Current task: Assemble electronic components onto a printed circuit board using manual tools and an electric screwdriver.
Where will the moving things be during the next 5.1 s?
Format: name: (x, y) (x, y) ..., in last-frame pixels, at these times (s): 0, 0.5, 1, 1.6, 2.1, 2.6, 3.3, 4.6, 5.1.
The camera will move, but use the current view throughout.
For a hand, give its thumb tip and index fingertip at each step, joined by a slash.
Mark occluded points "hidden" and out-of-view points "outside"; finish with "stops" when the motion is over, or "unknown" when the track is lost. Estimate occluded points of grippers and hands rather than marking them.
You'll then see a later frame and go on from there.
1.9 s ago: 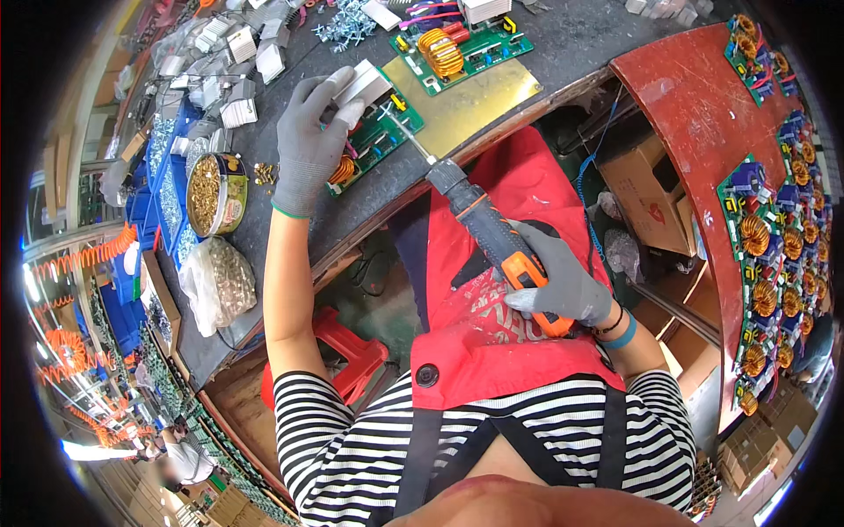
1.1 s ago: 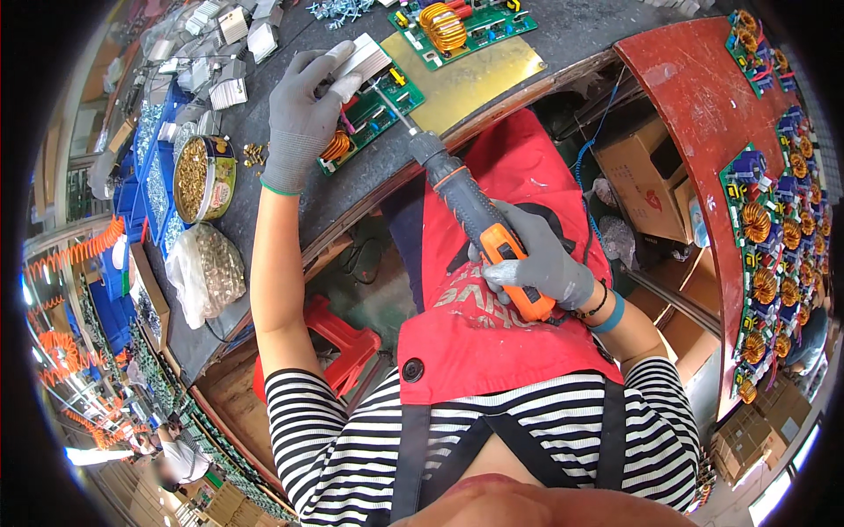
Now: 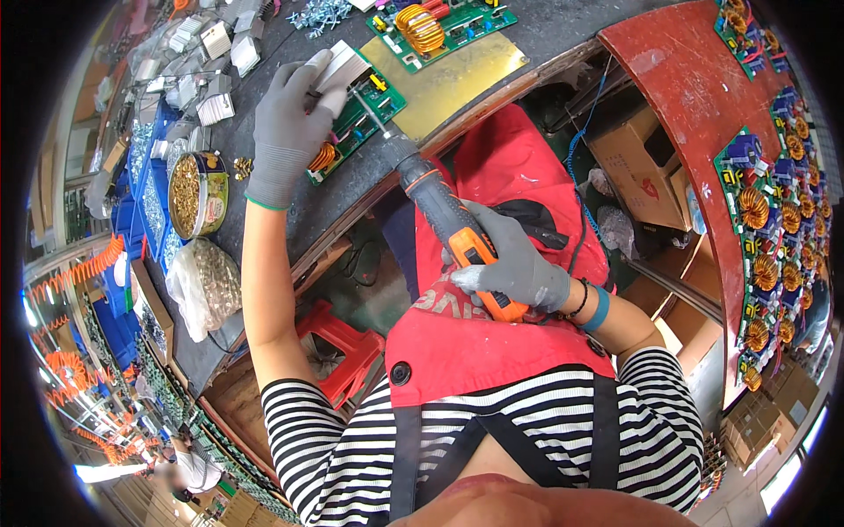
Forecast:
orange and gray electric screwdriver: (451, 219) (450, 220) (450, 221) (450, 219) (453, 210) (479, 172) (475, 176) (573, 147) (568, 122)
large aluminum heat sink: (342, 69) (345, 69) (346, 69) (346, 71) (346, 69) (339, 50) (338, 51) (328, 52) (328, 52)
left hand: (340, 91)/(324, 54) (344, 90)/(327, 55) (344, 87)/(330, 56) (341, 95)/(329, 55) (341, 95)/(326, 55) (331, 64)/(319, 39) (331, 67)/(315, 43) (449, 1)/outside (441, 2)/outside
right hand: (454, 280)/(447, 216) (456, 283)/(461, 202) (455, 278)/(469, 192) (456, 276)/(468, 190) (469, 266)/(462, 187) (515, 189)/(467, 192) (499, 211)/(461, 195) (595, 191)/(564, 160) (597, 167)/(555, 138)

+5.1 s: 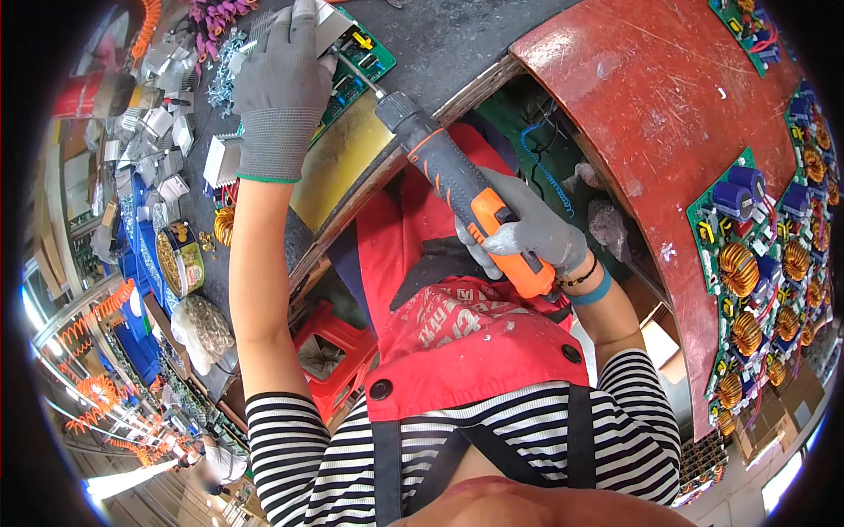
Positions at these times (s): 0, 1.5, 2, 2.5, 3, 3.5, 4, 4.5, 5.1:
orange and gray electric screwdriver: (466, 188) (460, 186) (458, 186) (458, 186) (458, 186) (462, 190) (449, 193) (453, 193) (466, 201)
right hand: (494, 249)/(455, 205) (479, 242)/(450, 197) (471, 241)/(446, 198) (468, 240)/(447, 202) (470, 238)/(451, 205) (470, 245)/(455, 202) (447, 245)/(464, 157) (453, 241)/(476, 148) (494, 223)/(441, 197)

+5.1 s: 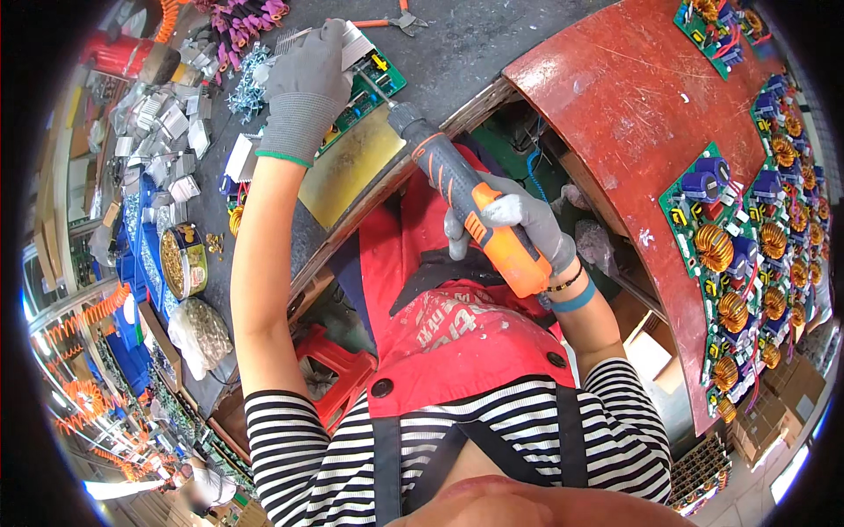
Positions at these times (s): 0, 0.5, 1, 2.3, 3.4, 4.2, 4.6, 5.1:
orange and gray electric screwdriver: (468, 195) (472, 194) (474, 194) (457, 192) (452, 189) (454, 190) (445, 205) (463, 233)
left hand: (342, 68)/(336, 28) (490, 278)/(481, 245) (498, 279)/(496, 248) (348, 66)/(344, 25) (343, 67)/(342, 28) (331, 74)/(343, 26) (325, 78)/(331, 33) (204, 228)/(199, 225)
right hand: (494, 209)/(445, 195) (500, 190)/(444, 191) (504, 196)/(447, 189) (459, 239)/(446, 177) (453, 238)/(448, 167) (476, 221)/(436, 196) (460, 238)/(432, 195) (490, 291)/(457, 219)

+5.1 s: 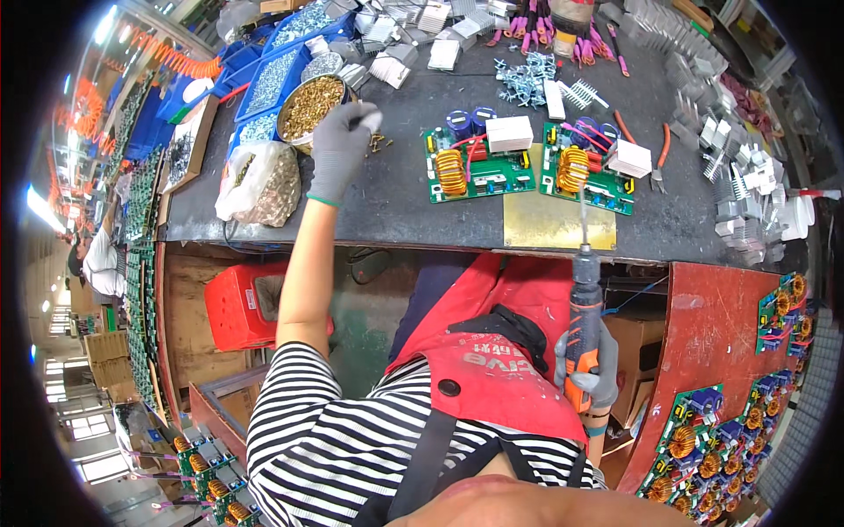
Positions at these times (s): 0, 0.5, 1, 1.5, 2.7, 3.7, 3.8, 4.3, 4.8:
orange and gray electric screwdriver: (583, 329) (566, 323) (573, 318) (571, 320) (550, 323) (553, 306) stops
small aluminum heat sink: (389, 71) (389, 71) (389, 71) (389, 71) (389, 71) (389, 71) (389, 71) (395, 95) (399, 93)
screw with metal clip: hidden hidden hidden hidden (483, 167) (527, 149) (532, 150) (530, 158) (535, 163)
left hand: (386, 119)/(380, 110) (396, 142)/(393, 135) (444, 92)/(443, 74) (496, 100)/(497, 90) (474, 172)/(488, 147) (396, 61)/(382, 49) (398, 63)/(383, 52) (390, 83)/(389, 78) (397, 87)/(374, 80)
right hand: (575, 377)/(579, 316) (558, 366)/(558, 305) (562, 359)/(568, 301) (560, 363)/(567, 303) (562, 380)/(532, 314) (537, 350)/(555, 282) (537, 349)/(556, 283) (538, 353)/(553, 291) (538, 353)/(553, 294)

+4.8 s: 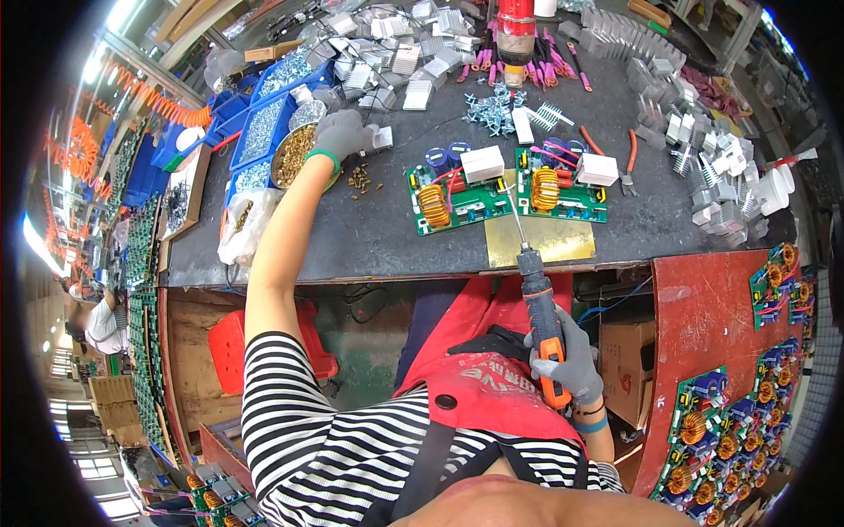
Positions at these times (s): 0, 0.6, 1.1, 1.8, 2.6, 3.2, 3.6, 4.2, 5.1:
orange and gray electric screwdriver: (543, 323) (544, 325) (545, 328) (546, 335) (545, 342) (537, 345) (523, 346) (530, 346) (508, 337)
small aluminum heat sink: (378, 138) (378, 140) (364, 121) (345, 122) stops
small aluminum heat sink: hidden hidden hidden (317, 79) (468, 201) stops
screw with metal clip: (508, 188) (511, 193) (512, 196) (511, 200) (516, 203) (507, 208) (486, 214) (498, 212) (472, 210)
left hand: (376, 132)/(355, 127) (350, 117)/(348, 102) (368, 125)/(366, 103) (314, 88)/(309, 68) (466, 206)/(474, 175) (467, 205)/(473, 176) (460, 210)/(473, 175) (469, 209)/(470, 178) (464, 199)/(472, 176)
right hand: (534, 365)/(541, 308) (533, 367)/(540, 310) (534, 369)/(542, 311) (534, 375)/(546, 315) (535, 382)/(548, 322) (528, 387)/(539, 325) (513, 387)/(521, 328) (521, 384)/(527, 330) (502, 371)/(501, 320)

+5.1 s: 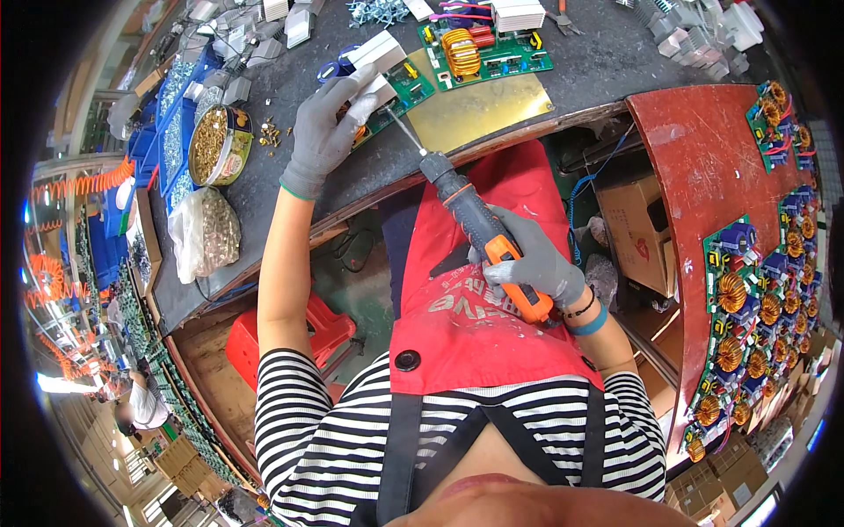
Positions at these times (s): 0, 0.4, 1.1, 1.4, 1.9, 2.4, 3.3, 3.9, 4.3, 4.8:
orange and gray electric screwdriver: (484, 233) (469, 234) (473, 230) (482, 230) (477, 228) (514, 238) (506, 245) (511, 245) (504, 243) (516, 222)
screw with metal clip: hidden hidden hidden hidden hidden hidden (337, 107) (360, 120) (365, 124) (396, 73)
left hand: (373, 100)/(373, 73) (381, 112)/(375, 72) (377, 113)/(370, 74) (376, 113)/(369, 75) (375, 117)/(375, 72) (317, 45)/(312, 32) (311, 104)/(320, 86) (344, 117)/(357, 106) (351, 116)/(364, 106) (310, 19)/(288, 12)
right hand: (489, 275)/(471, 216) (469, 287)/(474, 211) (475, 281)/(480, 207) (492, 269)/(467, 219) (511, 255)/(446, 227) (519, 289)/(496, 231) (529, 304)/(487, 239) (526, 302)/(495, 226) (517, 297)/(487, 226) (522, 279)/(502, 204)

